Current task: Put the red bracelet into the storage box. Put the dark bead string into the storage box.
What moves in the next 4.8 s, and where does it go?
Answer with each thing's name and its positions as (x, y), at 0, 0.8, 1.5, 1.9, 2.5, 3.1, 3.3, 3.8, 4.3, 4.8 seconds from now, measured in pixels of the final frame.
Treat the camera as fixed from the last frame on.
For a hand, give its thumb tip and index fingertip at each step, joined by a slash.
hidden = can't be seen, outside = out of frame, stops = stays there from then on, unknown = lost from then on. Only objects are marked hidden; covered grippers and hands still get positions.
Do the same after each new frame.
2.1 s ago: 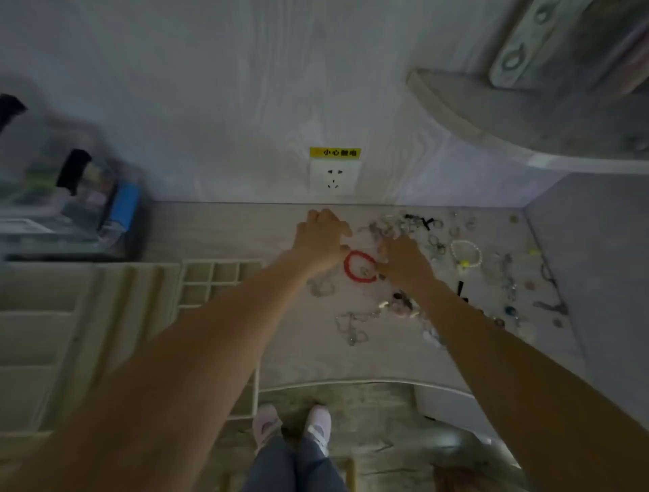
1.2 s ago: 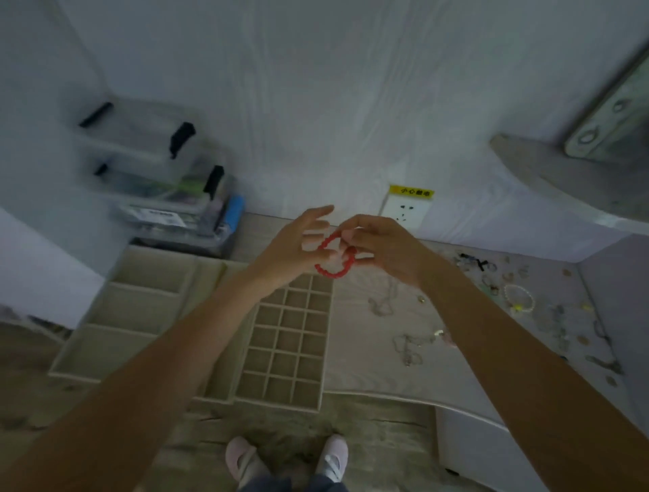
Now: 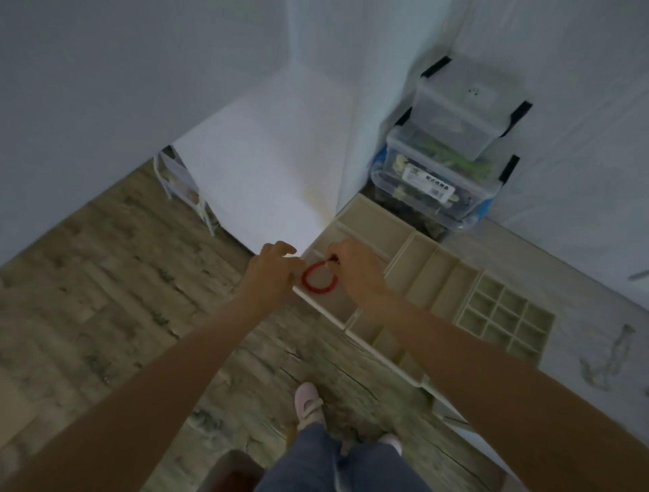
left hand: (278, 287)/(297, 279) (261, 306)/(290, 297) (280, 281)/(304, 274) (280, 284)/(306, 275) (280, 285)/(308, 273) (294, 298)/(313, 273) (305, 292)/(312, 254) (301, 290)/(314, 256) (325, 253)/(338, 230) (582, 328)/(584, 318)
right hand: (330, 262)/(325, 263) (322, 266)/(324, 260) (322, 252)/(322, 247) (322, 267)/(319, 257) (330, 263)/(330, 261) (332, 269)/(328, 260) (334, 269)/(328, 260) (334, 268)/(330, 259) (366, 270)/(357, 250) (594, 371)/(598, 341)

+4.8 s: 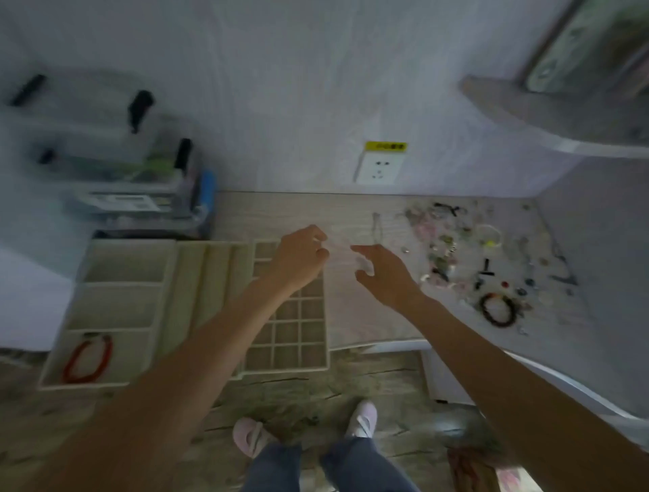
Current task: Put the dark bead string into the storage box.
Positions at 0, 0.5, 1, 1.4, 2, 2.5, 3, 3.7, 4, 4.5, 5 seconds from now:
dark bead bracelet: (498, 309) (498, 309) (518, 288) (388, 236) (113, 329) (132, 354) stops
left hand: (321, 247)/(324, 237) (504, 284)/(497, 277) (510, 277)/(501, 278) (375, 233)/(372, 211) (90, 333)/(77, 320) (95, 350)/(109, 336) (102, 367)/(119, 343) (88, 371)/(98, 348) (96, 365)/(104, 345) (91, 358)/(91, 356) (235, 274)/(241, 260)
right hand: (357, 269)/(352, 243) (515, 302)/(513, 290) (522, 281)/(526, 283) (395, 230)/(397, 216) (132, 321)/(117, 305) (142, 334)/(142, 332) (151, 329)/(153, 333) (146, 333)/(155, 337) (144, 332)/(153, 335) (135, 331)/(134, 332) (280, 274)/(273, 270)

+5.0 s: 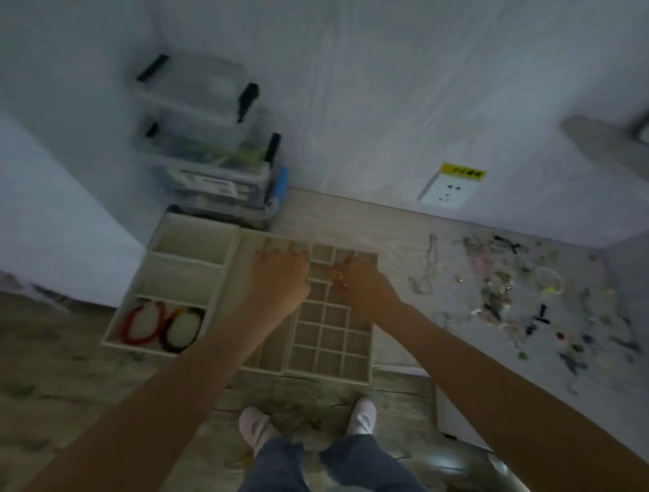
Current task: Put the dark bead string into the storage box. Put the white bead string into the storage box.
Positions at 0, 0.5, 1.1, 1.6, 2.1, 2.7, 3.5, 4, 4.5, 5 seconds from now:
white bead bracelet: (549, 281) (549, 281) (554, 290) (555, 253) (358, 237) (190, 277) (178, 277) (175, 274) stops
left hand: (297, 271)/(302, 258) (507, 260)/(493, 255) (550, 277)/(551, 267) (559, 231)/(560, 226) (353, 238)/(352, 233) (162, 288)/(165, 266) (134, 310)/(166, 280) (130, 298)/(161, 276) (136, 297)/(164, 276) (142, 295)/(171, 269)
right hand: (337, 279)/(329, 273) (523, 292)/(518, 274) (582, 291)/(572, 288) (580, 243)/(587, 242) (378, 244)/(382, 224) (202, 281)/(192, 273) (185, 278)/(180, 275) (180, 279)/(180, 283) (184, 272)/(181, 278) (193, 269)/(185, 270)

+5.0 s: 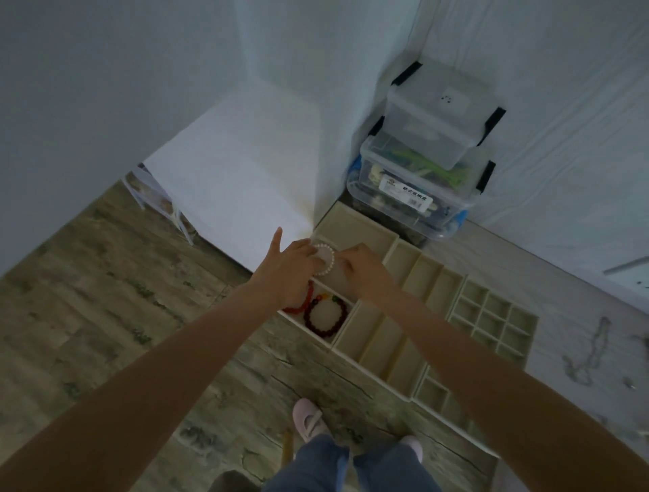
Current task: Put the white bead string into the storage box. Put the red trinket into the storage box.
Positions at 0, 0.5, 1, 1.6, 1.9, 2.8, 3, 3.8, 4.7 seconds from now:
red and blue flower earring: outside outside outside outside outside outside outside (587, 396) (436, 393)
left hand: (301, 272)/(327, 256) (460, 265)/(461, 261) outside outside outside outside outside (566, 384)/(585, 378) (433, 383)/(434, 379)
right hand: (346, 263)/(334, 260) (488, 301)/(468, 283) outside outside outside outside outside (578, 412)/(589, 407) (444, 396)/(448, 391)

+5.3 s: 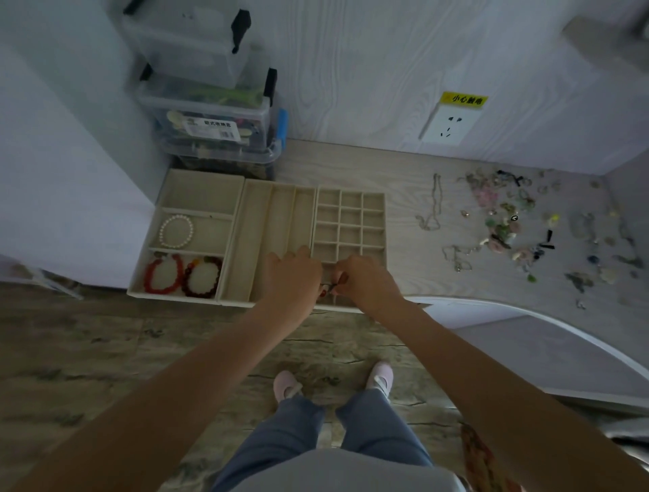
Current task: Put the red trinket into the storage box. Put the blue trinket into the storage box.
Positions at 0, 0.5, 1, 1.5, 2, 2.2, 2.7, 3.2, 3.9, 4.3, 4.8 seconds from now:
left hand: (319, 280)/(310, 270) (327, 285)/(328, 283) (325, 283)/(319, 277) (320, 295)/(315, 293) (322, 284)/(319, 284) (323, 286)/(322, 285) (327, 283)/(323, 282) (326, 285)/(323, 285) (390, 240)/(388, 238) (543, 232)/(536, 236) (599, 255)/(596, 254)
right hand: (333, 288)/(332, 285) (332, 289)/(331, 285) (331, 284)/(330, 281) (331, 285)/(329, 279) (334, 283)/(322, 284) (337, 280)/(326, 282) (343, 281)/(330, 282) (343, 280)/(331, 277) (423, 262)/(412, 262) (579, 268)/(578, 252) (601, 277)/(609, 267)

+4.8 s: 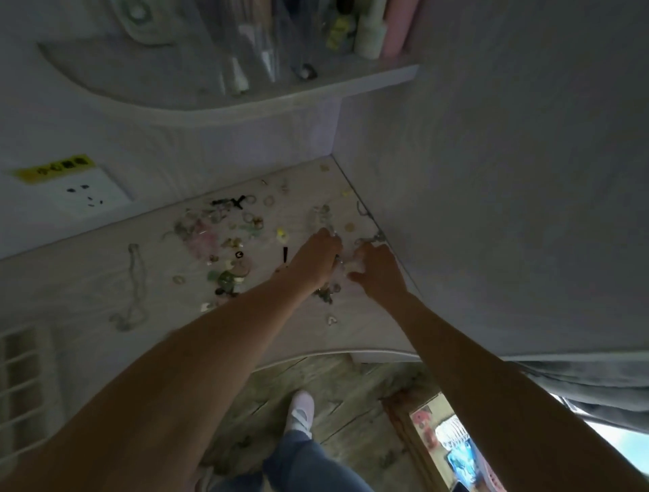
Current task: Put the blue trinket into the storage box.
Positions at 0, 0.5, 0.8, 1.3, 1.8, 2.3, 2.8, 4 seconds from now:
blue and red flower earring: (343, 263) (326, 249) (233, 265) outside outside outside outside outside
left hand: (334, 254)/(337, 250) (323, 238)/(322, 233) (242, 255)/(235, 247) (1, 443)/outside outside outside outside outside
right hand: (349, 273)/(357, 254) (324, 255)/(323, 254) (239, 267)/(236, 264) outside outside outside outside outside

